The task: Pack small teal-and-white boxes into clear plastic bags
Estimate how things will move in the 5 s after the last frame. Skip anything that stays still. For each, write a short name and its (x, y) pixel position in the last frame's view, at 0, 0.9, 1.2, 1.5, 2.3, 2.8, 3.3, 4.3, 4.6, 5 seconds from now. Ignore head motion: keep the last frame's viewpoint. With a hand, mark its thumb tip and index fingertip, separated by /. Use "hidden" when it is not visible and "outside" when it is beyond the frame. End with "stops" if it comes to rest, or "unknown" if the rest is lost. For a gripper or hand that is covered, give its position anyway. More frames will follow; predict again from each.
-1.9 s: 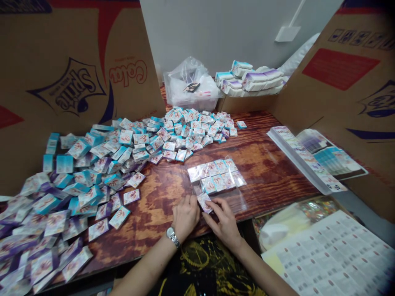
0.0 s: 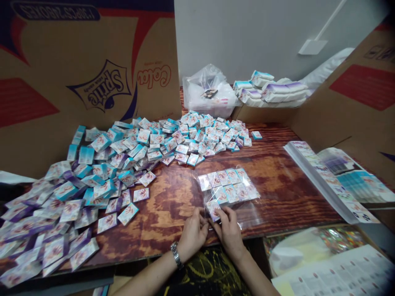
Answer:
clear plastic bag of small boxes: (228, 192) (226, 190) (226, 191) (225, 190) (225, 189) (221, 188) (220, 189) stops
small purple-and-white box: (214, 210) (208, 203) (207, 200) (207, 199) (206, 196) hidden hidden hidden hidden hidden
left hand: (205, 225)/(206, 213) (205, 226)/(206, 213) (202, 224)/(203, 212) (203, 225)/(204, 213) (204, 222)/(203, 209) (209, 198)/(195, 185) (248, 243)/(248, 216) (248, 251)/(247, 219) (249, 254)/(246, 219) (249, 256)/(246, 221)
right hand: (216, 219)/(215, 210) (218, 212)/(208, 206) (216, 209)/(206, 203) (216, 206)/(207, 201) (213, 207)/(208, 201) (245, 178)/(244, 168) (242, 203)/(237, 182) (227, 204)/(219, 183) (222, 205)/(213, 184) (212, 206)/(205, 186)

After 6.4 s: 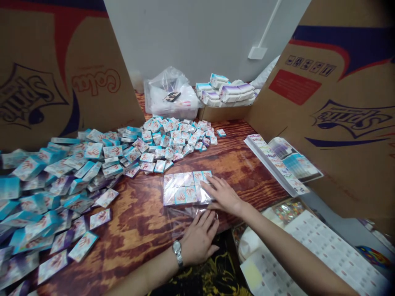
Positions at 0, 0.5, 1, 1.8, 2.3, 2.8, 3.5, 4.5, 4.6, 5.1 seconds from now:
clear plastic bag of small boxes: (189, 192) (190, 194) (188, 195) (188, 195) (189, 200) (191, 215) (183, 200) stops
left hand: (218, 249)/(220, 223) (161, 225)/(158, 230) (159, 225)/(160, 229) (166, 221)/(162, 225) (163, 223)/(160, 229) (156, 229)/(152, 233) (147, 225)/(147, 225) (206, 205)/(212, 191) (207, 206)/(212, 191) (207, 216)/(212, 196)
right hand: (211, 202)/(202, 183) (176, 233)/(172, 231) (159, 239)/(161, 236) (168, 242)/(170, 245) unknown

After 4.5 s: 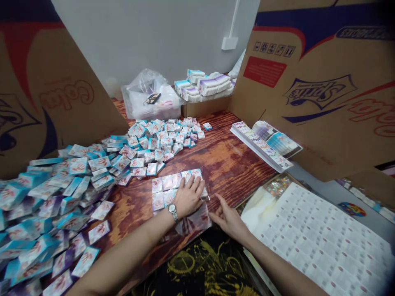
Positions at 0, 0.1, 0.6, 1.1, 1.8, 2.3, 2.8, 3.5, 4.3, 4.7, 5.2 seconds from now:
left hand: (202, 197)/(206, 183) (203, 198)/(206, 182) (204, 207)/(205, 187) (190, 240)/(191, 226) (192, 246)/(192, 230) (195, 243)/(195, 225) (205, 240)/(203, 220) (151, 225)/(163, 220) (154, 225)/(162, 220) (151, 225)/(160, 220) (151, 221)/(157, 217)
right hand: (213, 214)/(214, 196) (213, 214)/(215, 196) (218, 212)/(217, 193) (176, 221)/(168, 215) (166, 219)/(157, 215) (179, 223)/(171, 219) (193, 207)/(186, 203) (213, 201)/(204, 203) (209, 203)/(204, 205) (210, 204)/(207, 204) (209, 198)/(205, 199)

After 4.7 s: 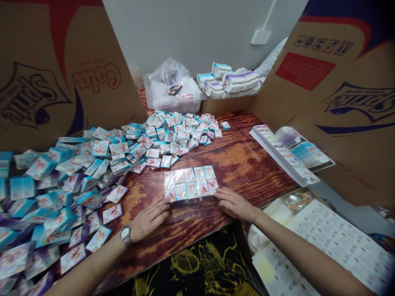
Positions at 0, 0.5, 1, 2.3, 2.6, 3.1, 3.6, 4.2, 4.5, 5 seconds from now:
left hand: (161, 217)/(170, 213) (162, 213)/(168, 210) (164, 199)/(165, 203) (170, 189)/(163, 196) (171, 189)/(163, 193) (169, 184)/(164, 191) (168, 184)/(164, 193) (166, 184)/(166, 193) (164, 186)/(165, 189) (160, 190)/(165, 184)
right hand: (222, 207)/(219, 206) (222, 200)/(218, 200) (220, 189)/(215, 189) (214, 178)/(218, 182) (214, 178)/(217, 181) (214, 178)/(217, 181) (215, 178)/(217, 181) (216, 175)/(216, 179) (215, 176)/(215, 177) (216, 179)/(213, 175)

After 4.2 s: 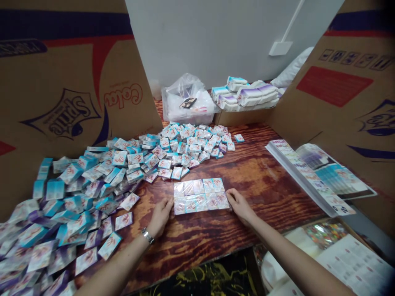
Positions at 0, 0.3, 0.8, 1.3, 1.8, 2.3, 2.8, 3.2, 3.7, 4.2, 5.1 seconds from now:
clear plastic bag of small boxes: (200, 196) (200, 195) (200, 195) (201, 195) (202, 196) (190, 205) (167, 240) (162, 234) (169, 227) (164, 243) (152, 243)
left hand: (175, 198)/(174, 206) (173, 199)/(174, 202) (169, 202)/(174, 196) (161, 198)/(161, 187) (179, 195)/(172, 185) (170, 210)/(161, 195) (127, 262)/(125, 236) (111, 250)/(123, 229) (161, 243)/(155, 222) (156, 257)/(156, 227) (145, 254)/(137, 222)
right hand: (227, 193)/(227, 197) (226, 193)/(226, 194) (226, 196)/(224, 191) (233, 188)/(230, 177) (222, 188)/(224, 177) unknown

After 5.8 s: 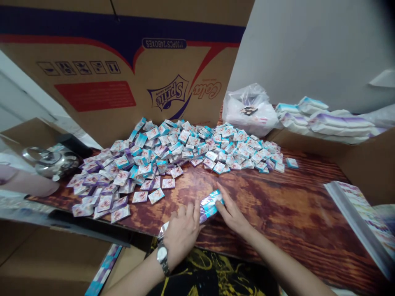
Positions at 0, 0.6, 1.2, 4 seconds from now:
clear plastic bag of small boxes: (194, 215) (196, 216) outside hidden
left hand: (200, 224)/(200, 201) (207, 224)/(207, 201) outside unknown
right hand: (216, 203)/(216, 185) (216, 214)/(213, 192) (204, 205)/(207, 183) unknown

